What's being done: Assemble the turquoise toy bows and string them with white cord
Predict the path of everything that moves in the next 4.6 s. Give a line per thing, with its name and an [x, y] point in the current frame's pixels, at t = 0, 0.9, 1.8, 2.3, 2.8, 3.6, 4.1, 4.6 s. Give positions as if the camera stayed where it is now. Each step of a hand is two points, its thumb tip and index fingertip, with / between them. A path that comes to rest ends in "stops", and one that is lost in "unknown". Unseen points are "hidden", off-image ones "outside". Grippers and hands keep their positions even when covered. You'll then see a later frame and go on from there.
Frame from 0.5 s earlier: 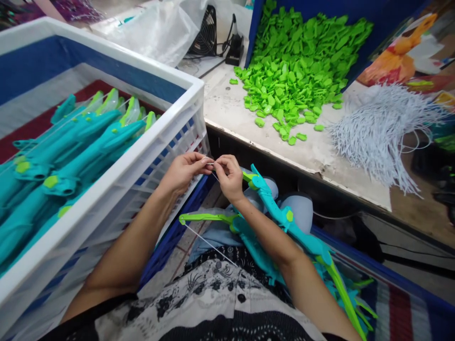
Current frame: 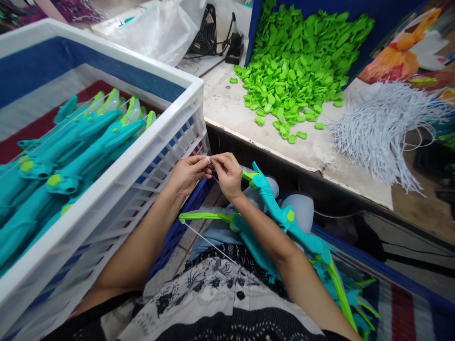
turquoise toy bow: [288, 219] [289, 220] [287, 220] [289, 219] [293, 220] [303, 220] outside outside
turquoise toy bow: [269, 260] [269, 260] [269, 260] [277, 263] [291, 234] [299, 233] hidden outside
white cord: [211, 163] [214, 163] [228, 198] [261, 212] [292, 191] [349, 222] hidden hidden
left hand: [212, 161]/[211, 161] [217, 164]/[214, 163] [201, 176]/[204, 174] [241, 246]/[252, 239] [270, 213]/[282, 198] [290, 202]/[294, 201] outside outside
right hand: [214, 160]/[210, 160] [216, 163]/[213, 166] [230, 175]/[229, 174] [278, 219]/[274, 202] [288, 205]/[282, 201] [312, 244]/[320, 222] [160, 150]/[144, 135] [115, 145]/[108, 144]

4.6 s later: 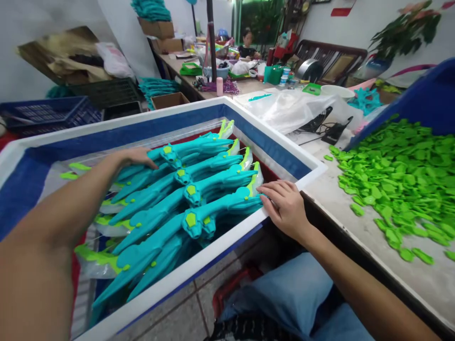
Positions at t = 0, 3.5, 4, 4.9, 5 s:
left hand: [161, 168]/[158, 162] outside outside outside outside

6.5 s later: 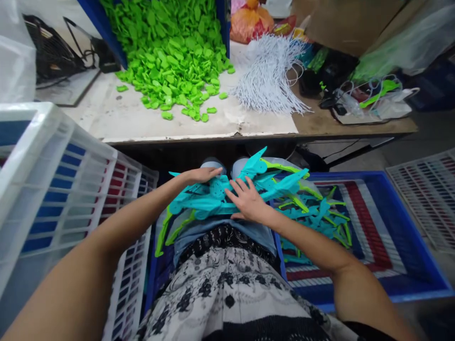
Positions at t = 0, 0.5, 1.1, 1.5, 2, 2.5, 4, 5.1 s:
turquoise toy bow: [220, 184] [218, 172] [222, 170] [223, 171] [223, 171] [222, 170] [225, 165] [228, 170]
turquoise toy bow: [220, 199] [223, 212] [224, 205] stops
turquoise toy bow: [223, 208] [227, 223] [246, 219] stops
small green plastic cap: hidden hidden hidden [223, 127] [230, 128] [223, 168] hidden hidden
small green plastic cap: hidden hidden hidden [215, 111] [215, 111] [215, 111] [219, 110] [229, 171]
left hand: [225, 169]/[223, 174] [224, 172]/[219, 170] [222, 172]/[219, 160] [220, 168]/[223, 164] [222, 168]/[225, 165] [224, 160]/[226, 164] [223, 171]/[225, 164] [231, 163]/[229, 168]
right hand: [231, 216]/[224, 188] [229, 234]/[220, 200] [200, 118]/[201, 115] [219, 128]/[219, 126] [229, 130]/[229, 127] [223, 171]/[222, 169] [220, 108]/[217, 109] [229, 175]/[229, 170]

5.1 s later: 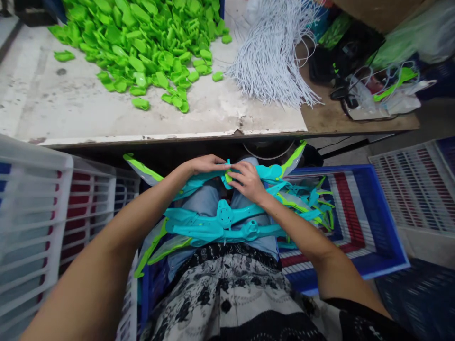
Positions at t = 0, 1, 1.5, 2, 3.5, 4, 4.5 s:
turquoise toy bow: [227, 176] [214, 169] [221, 169] [221, 169] [228, 171] [226, 172] [239, 174]
small green plastic cap: [228, 177] [215, 166] [218, 165] [222, 165] [228, 167] [225, 167] hidden
white cord: hidden [301, 100] [304, 141] [309, 156] [284, 170] [240, 188] [205, 224]
left hand: [231, 170]/[227, 173] [213, 178]/[225, 169] [234, 175]/[238, 162] [286, 178]/[280, 179] [244, 150]/[246, 156] [178, 187]/[166, 172] [169, 211]/[192, 196]
right hand: [228, 182]/[227, 175] [299, 103]/[297, 104] [307, 130]/[306, 130] [313, 178]/[310, 171] [307, 183]/[322, 168] [292, 161]/[293, 152] [214, 175]/[199, 168]

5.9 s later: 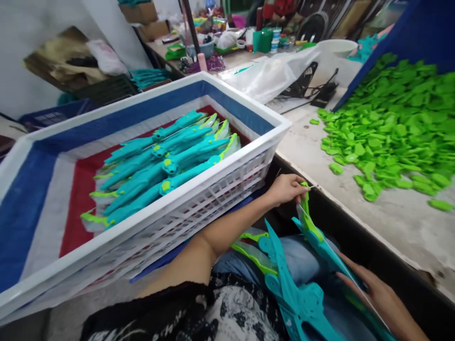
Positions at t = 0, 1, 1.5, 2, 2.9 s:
turquoise toy bow: [352, 281] [344, 281] [368, 298] [379, 312] [383, 317]
white cord: [355, 287] [303, 192] [361, 271] outside outside
left hand: [312, 190]/[309, 187] [304, 197]/[297, 194] [312, 180]/[311, 186] [311, 185]/[306, 185] [315, 190]/[316, 189]
right hand: [345, 276]/[340, 251] [308, 190]/[310, 191] [298, 194]/[299, 194] [310, 185]/[305, 184] [317, 187]/[311, 189]

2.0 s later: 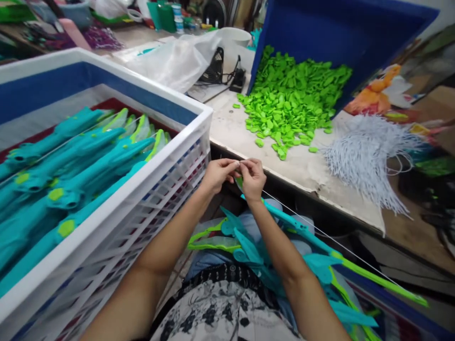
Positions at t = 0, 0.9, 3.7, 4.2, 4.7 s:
turquoise toy bow: [274, 260] [274, 260] [279, 232] [277, 218] [277, 218]
turquoise toy bow: [282, 285] [282, 285] [282, 285] [272, 267] [272, 259]
right hand: [242, 164]/[238, 164] [246, 164]/[243, 167] [278, 237]/[277, 217] [289, 190]/[286, 184] [297, 154]/[293, 153]

